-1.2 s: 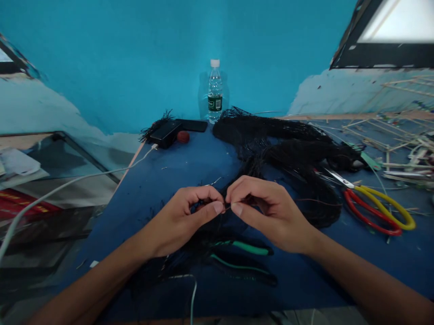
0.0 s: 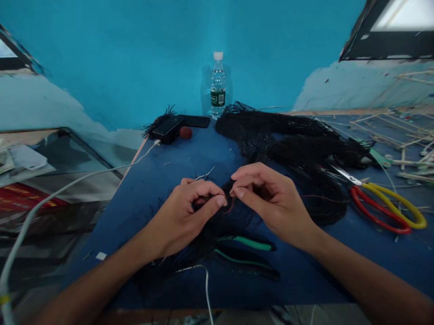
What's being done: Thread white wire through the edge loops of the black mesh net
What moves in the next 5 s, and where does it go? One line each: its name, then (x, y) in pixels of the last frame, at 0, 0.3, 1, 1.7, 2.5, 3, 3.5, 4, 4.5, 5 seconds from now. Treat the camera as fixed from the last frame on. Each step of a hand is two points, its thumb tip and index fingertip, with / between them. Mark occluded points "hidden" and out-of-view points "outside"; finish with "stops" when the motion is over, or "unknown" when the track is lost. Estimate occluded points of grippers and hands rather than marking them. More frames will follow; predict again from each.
thin reddish-brown cord: (233, 194) (232, 194) (241, 179) (243, 186) (241, 186) (221, 198) (222, 198) (223, 193) (220, 195) (222, 197)
bent white wire: (206, 270) (208, 273) (214, 274) (219, 271) (228, 264) (223, 267) (222, 263) (223, 265) (222, 261) (227, 256)
left hand: (224, 196)/(222, 209) (228, 201)/(222, 215) (230, 204)/(226, 222) (224, 203)/(213, 220) (223, 202)/(211, 221) (219, 202)/(217, 210) (219, 198)/(218, 206) (221, 196)/(218, 202) (218, 194)/(216, 198) (217, 196)/(217, 202)
right hand: (236, 193)/(232, 184) (236, 189)/(236, 189) (244, 175)/(243, 178) (225, 223)/(215, 218) (223, 222)/(217, 219) (225, 212)/(222, 215) (227, 200)/(225, 203) (222, 198)/(230, 193) (222, 200)/(215, 201) (227, 201)/(224, 211)

